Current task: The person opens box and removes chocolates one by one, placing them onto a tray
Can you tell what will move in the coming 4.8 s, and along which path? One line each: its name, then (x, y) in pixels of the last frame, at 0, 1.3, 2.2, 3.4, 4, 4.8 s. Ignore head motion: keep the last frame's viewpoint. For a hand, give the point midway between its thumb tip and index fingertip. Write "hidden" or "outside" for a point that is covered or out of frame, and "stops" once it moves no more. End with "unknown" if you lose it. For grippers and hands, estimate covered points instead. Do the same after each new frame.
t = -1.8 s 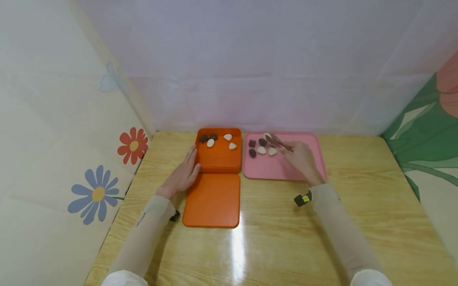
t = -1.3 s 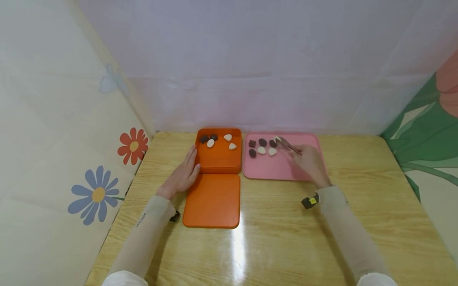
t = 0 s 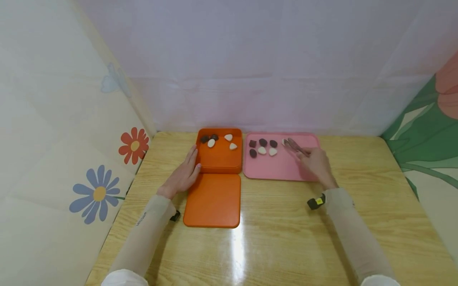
metal tongs: (296, 148) (278, 140) (257, 135) (233, 141) (225, 144) (220, 143)
right hand: (291, 152) (271, 145) (250, 136) (227, 143) (219, 145) (214, 148)

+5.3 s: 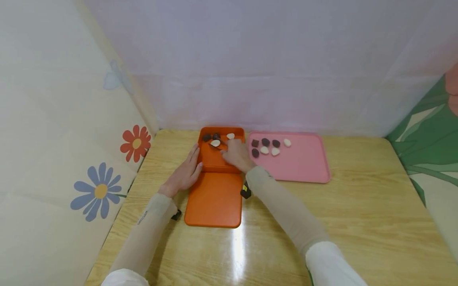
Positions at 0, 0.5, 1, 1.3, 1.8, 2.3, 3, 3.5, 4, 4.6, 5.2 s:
metal tongs: (220, 146) (220, 146) (218, 146) (220, 145) (227, 142) (236, 145) (250, 152) (266, 153) (282, 153) (295, 155) (298, 156)
white oval chocolate: (215, 143) (215, 143) (213, 142) (213, 141) (219, 137) (226, 139) (240, 145) (255, 145) (271, 145) (284, 148) (288, 151)
right hand: (214, 147) (215, 152) (214, 149) (215, 146) (221, 144) (230, 147) (244, 157) (260, 156) (275, 154) (289, 159) (293, 160)

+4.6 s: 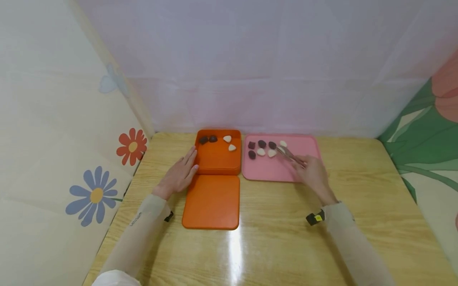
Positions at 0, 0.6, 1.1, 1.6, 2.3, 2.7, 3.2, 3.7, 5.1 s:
metal tongs: (291, 156) (294, 157) (294, 155) (282, 150) (261, 139) (251, 138) (240, 137) (235, 138) (231, 139)
right hand: (285, 160) (289, 161) (288, 159) (276, 153) (256, 146) (242, 142) (237, 144) (232, 143) (228, 147)

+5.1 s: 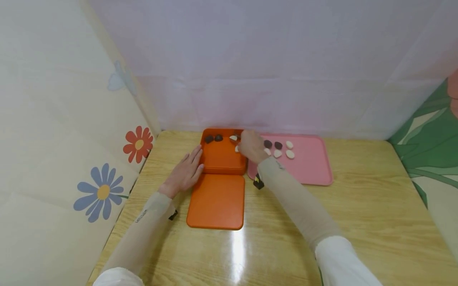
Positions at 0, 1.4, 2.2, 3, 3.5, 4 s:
metal tongs: (237, 139) (238, 141) (247, 139) (271, 141) (287, 145) (300, 144)
white heart-shaped chocolate: (233, 137) (233, 139) (239, 136) (261, 136) (276, 139) (289, 137)
right hand: (233, 147) (235, 148) (241, 141) (266, 149) (281, 150) (295, 151)

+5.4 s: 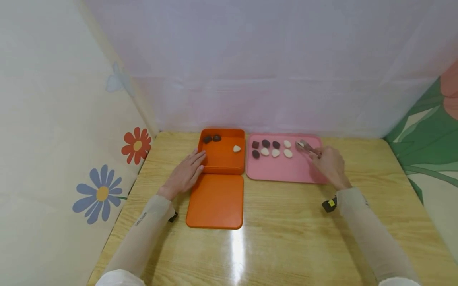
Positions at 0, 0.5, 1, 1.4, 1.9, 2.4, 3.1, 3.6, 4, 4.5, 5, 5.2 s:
metal tongs: (308, 149) (307, 146) (287, 138) (275, 135) (265, 134) (256, 136) (243, 138) (238, 142) (238, 145) (234, 149) stops
right hand: (304, 154) (303, 151) (285, 147) (271, 139) (260, 138) (250, 140) (238, 140) (238, 146) (238, 147) (230, 149) stops

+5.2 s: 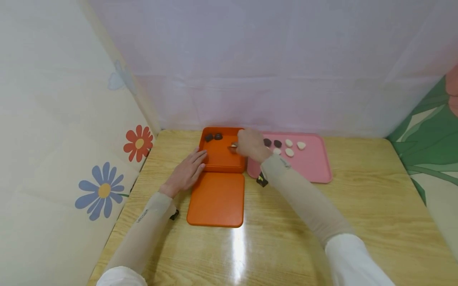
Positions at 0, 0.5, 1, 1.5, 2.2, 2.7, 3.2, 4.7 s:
metal tongs: (234, 147) (232, 146) (236, 143) (246, 142) (262, 142) (279, 142) (294, 146) (312, 152)
white heart-shaped chocolate: (234, 145) (231, 145) (233, 143) (240, 142) (254, 141) (271, 140) (286, 143) (305, 150)
right hand: (231, 148) (232, 148) (234, 148) (241, 146) (257, 147) (274, 148) (288, 150) (308, 158)

